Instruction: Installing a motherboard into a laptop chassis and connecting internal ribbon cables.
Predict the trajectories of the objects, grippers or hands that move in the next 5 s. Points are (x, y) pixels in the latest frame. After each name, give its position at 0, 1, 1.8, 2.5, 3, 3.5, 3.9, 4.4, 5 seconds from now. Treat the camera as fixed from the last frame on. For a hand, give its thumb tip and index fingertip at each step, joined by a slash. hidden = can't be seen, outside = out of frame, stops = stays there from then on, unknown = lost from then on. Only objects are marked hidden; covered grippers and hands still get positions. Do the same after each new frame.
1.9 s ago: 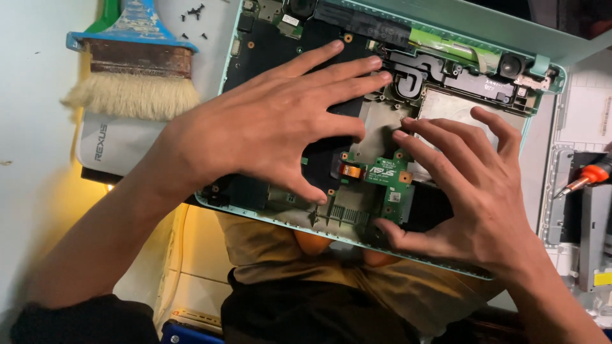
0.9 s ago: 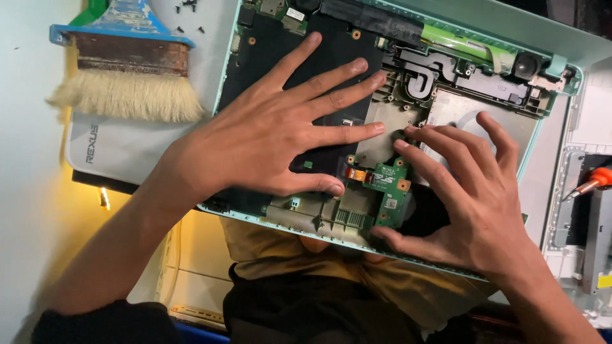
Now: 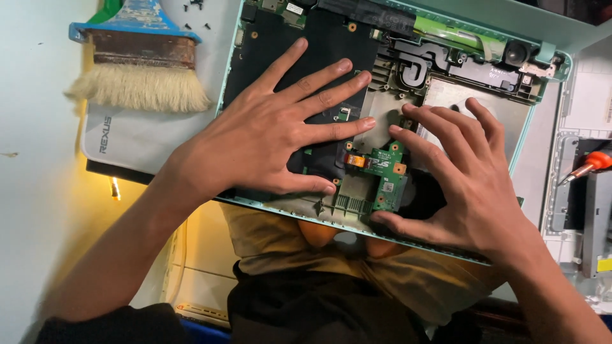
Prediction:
small green ASUS circuit board: (387, 171) (390, 168) (390, 166) (393, 166) (385, 173) (479, 152) (432, 174) (390, 174) (388, 172)
left hand: (330, 190)/(375, 125) (359, 167)/(367, 153) (345, 170)/(384, 137) (345, 167)/(379, 130) (348, 174)/(379, 136) (352, 172)/(380, 139) (358, 155)/(363, 135) (353, 158)/(362, 137) (351, 158)/(358, 139)
right hand: (372, 217)/(389, 130) (376, 211)/(395, 125) (378, 207)/(396, 121) (382, 214)/(395, 124) (375, 213)/(391, 128) (468, 207)/(495, 100) (434, 229)/(434, 130) (375, 216)/(394, 131) (375, 216)/(399, 127)

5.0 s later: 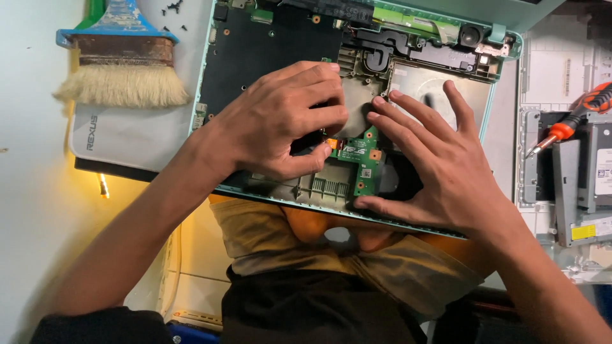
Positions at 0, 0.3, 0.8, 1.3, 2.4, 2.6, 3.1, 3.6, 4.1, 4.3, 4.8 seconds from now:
left hand: (325, 144)/(329, 125) (323, 145)/(330, 125) (324, 146)/(327, 127) (326, 145)/(327, 125) (337, 130)/(327, 125) (334, 131)/(331, 122) stops
right hand: (355, 202)/(368, 113) (365, 202)/(368, 115) (363, 197)/(367, 113) (364, 198)/(360, 127) (356, 196)/(352, 130) (358, 199)/(356, 129) (376, 201)/(359, 129) (378, 204)/(361, 144) (375, 201)/(358, 160) (378, 200)/(361, 165) (377, 203)/(360, 169)

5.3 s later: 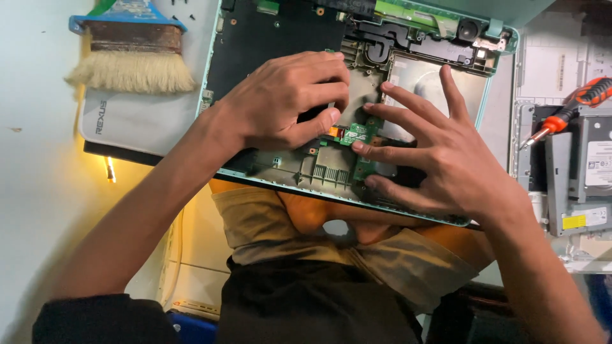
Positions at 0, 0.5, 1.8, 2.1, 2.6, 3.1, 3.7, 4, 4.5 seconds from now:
small green ASUS circuit board: (362, 142) (370, 160) (328, 143) stops
orange ribbon cable: (333, 131) hidden hidden hidden (311, 130) stops
left hand: (334, 113)/(332, 108) (359, 207)/(362, 153) (304, 209)/(285, 148) (297, 212)/(286, 152) (203, 175)/(189, 131) (203, 174)/(186, 148) (197, 151)/(191, 159) (184, 157)/(189, 150) (300, 172)/(287, 119)
right hand: (369, 183)/(361, 154) (392, 173)/(375, 127) (337, 160)/(312, 132) (335, 160)/(311, 131) (368, 77)/(381, 85) (329, 87)/(375, 97) (338, 84)/(371, 93) (331, 93)/(365, 100) (312, 107)/(354, 109)

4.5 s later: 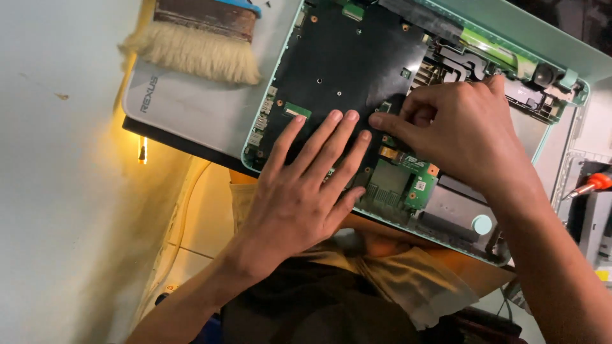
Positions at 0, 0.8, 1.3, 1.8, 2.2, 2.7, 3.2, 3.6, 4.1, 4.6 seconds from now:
small green ASUS circuit board: (421, 174) (421, 174) (430, 177) (441, 182) (442, 182) (440, 181) stops
orange ribbon cable: (388, 152) (388, 152) (388, 152) (414, 163) (410, 159) (408, 158) stops
left hand: (360, 189)/(361, 133) (384, 217)/(351, 146) (387, 172)/(396, 116) (399, 159)/(401, 149) (396, 155)/(400, 144) (391, 151)/(405, 143) (394, 154)/(396, 143) (392, 152)/(398, 140) stops
right hand: (374, 122)/(413, 131) (401, 114)/(413, 96) (422, 161)/(413, 142) (418, 171)/(414, 148) (419, 166)/(409, 150) (418, 166)/(405, 150) (416, 167)/(401, 152) (410, 171)/(399, 148) (427, 167)/(406, 147) (421, 178)/(399, 150)

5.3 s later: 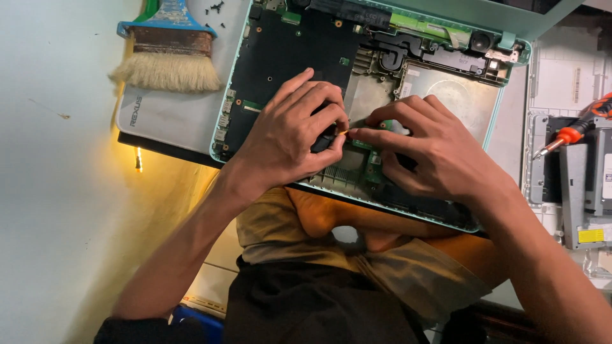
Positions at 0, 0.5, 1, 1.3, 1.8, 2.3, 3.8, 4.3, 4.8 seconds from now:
left hand: (339, 132)/(340, 123) (340, 132)/(338, 125) (340, 132)/(340, 126) (340, 131)/(340, 125) (341, 134)/(339, 131) (341, 133)/(339, 128) (330, 172)/(333, 130) stops

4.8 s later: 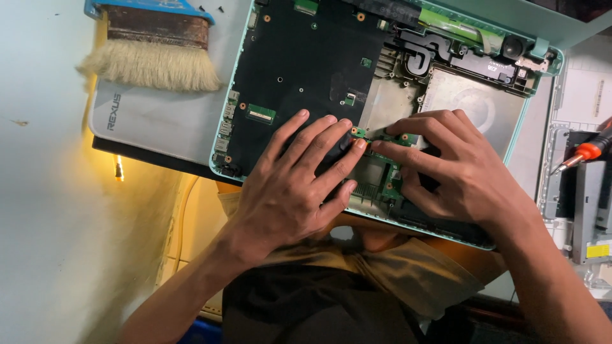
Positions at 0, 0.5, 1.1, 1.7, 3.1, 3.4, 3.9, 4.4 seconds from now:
small green ASUS circuit board: (393, 162) (392, 160) (396, 163) (397, 161) (412, 163) (399, 162) (392, 159) (392, 159)
left hand: (351, 182)/(360, 139) (350, 181)/(360, 138) (350, 181)/(361, 140) (347, 177)/(350, 123) (304, 151)/(319, 122) (314, 151)/(313, 122) stops
right hand: (410, 168)/(378, 149) (407, 169)/(375, 147) (408, 172)/(387, 137) (405, 172)/(371, 144) (413, 156)/(389, 120) (394, 141)/(379, 133) (384, 148)/(389, 141) (383, 138)/(384, 135)

